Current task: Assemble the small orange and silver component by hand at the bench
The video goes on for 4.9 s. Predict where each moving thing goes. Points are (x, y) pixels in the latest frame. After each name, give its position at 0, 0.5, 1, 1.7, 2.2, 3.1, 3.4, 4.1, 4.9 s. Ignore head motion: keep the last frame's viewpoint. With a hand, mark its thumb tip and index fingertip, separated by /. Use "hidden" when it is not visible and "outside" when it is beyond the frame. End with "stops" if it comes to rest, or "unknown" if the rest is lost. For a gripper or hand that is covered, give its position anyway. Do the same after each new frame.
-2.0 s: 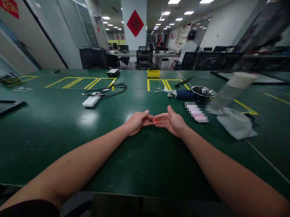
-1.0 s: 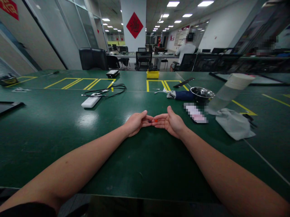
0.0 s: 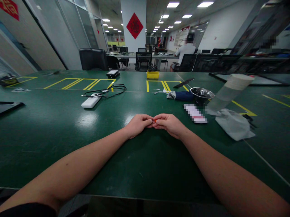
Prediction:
left hand: (154, 122)/(157, 121) (152, 122)/(154, 121) (153, 118)/(155, 122) (149, 113)/(154, 120) stops
right hand: (156, 122)/(154, 119) (156, 121)/(156, 122) (156, 118)/(155, 120) (162, 112)/(156, 119) (166, 110)/(157, 120) stops

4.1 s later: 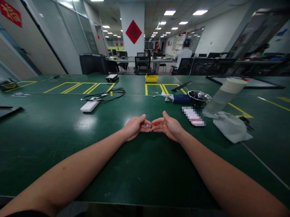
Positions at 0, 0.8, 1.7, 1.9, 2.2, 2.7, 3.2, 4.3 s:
left hand: (145, 115)/(151, 124) (146, 115)/(151, 125) (146, 115)/(151, 125) (146, 116)/(151, 124) (149, 119)/(152, 125) (152, 126)/(152, 122) (152, 126)/(151, 124) (152, 123)/(151, 122)
right hand: (163, 113)/(153, 123) (162, 113)/(153, 122) (162, 113)/(153, 123) (162, 113)/(153, 123) (160, 114)/(153, 123) (154, 124)/(152, 120) stops

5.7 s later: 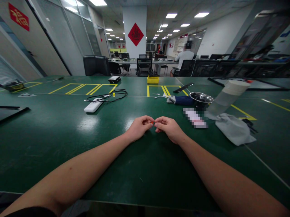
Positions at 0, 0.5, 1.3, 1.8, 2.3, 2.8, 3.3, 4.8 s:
left hand: (154, 125)/(155, 122) (154, 126)/(156, 124) (154, 124)/(154, 124) (156, 126)/(155, 123) (154, 124)/(155, 122) (152, 126)/(154, 126) (156, 136)/(154, 135) (153, 134)/(156, 134)
right hand: (155, 125)/(154, 123) (155, 126)/(155, 126) (154, 126)/(155, 125) (155, 125)/(153, 125) (155, 124)/(156, 123) (162, 115)/(156, 119) (160, 117)/(155, 122) (157, 123)/(154, 126)

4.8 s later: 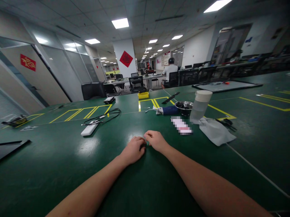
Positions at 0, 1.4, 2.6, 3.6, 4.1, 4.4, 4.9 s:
left hand: (143, 147)/(147, 146) (141, 145)/(144, 141) (142, 143)/(142, 141) (141, 150)/(142, 143) (142, 154)/(144, 146) (142, 147)/(142, 141) (143, 146)/(142, 143)
right hand: (146, 136)/(145, 139) (144, 140)/(142, 137) (141, 143)/(142, 141) (141, 150)/(139, 144) (142, 156)/(136, 152) (141, 149)/(138, 143) (142, 148)/(140, 142)

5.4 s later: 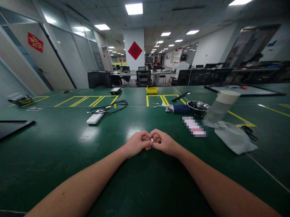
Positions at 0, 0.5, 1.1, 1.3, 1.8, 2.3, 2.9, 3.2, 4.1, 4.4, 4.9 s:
left hand: (154, 144)/(152, 140) (153, 140)/(151, 137) (152, 138)/(150, 137) (152, 138)/(150, 137) (152, 136)/(150, 136) (152, 138)/(149, 138) (152, 138)/(151, 138) (152, 139)/(150, 138) (150, 136)/(148, 134) (151, 138)/(150, 136) (151, 138)/(151, 134)
right hand: (151, 145)/(150, 139) (153, 139)/(148, 132) (151, 142)/(148, 134) (150, 142)/(148, 135) (151, 141)/(151, 139) (150, 142)/(151, 140) (150, 142)/(152, 140) (150, 141)/(152, 140) (152, 140)/(153, 137) (154, 139)/(151, 137) (154, 138)/(151, 135)

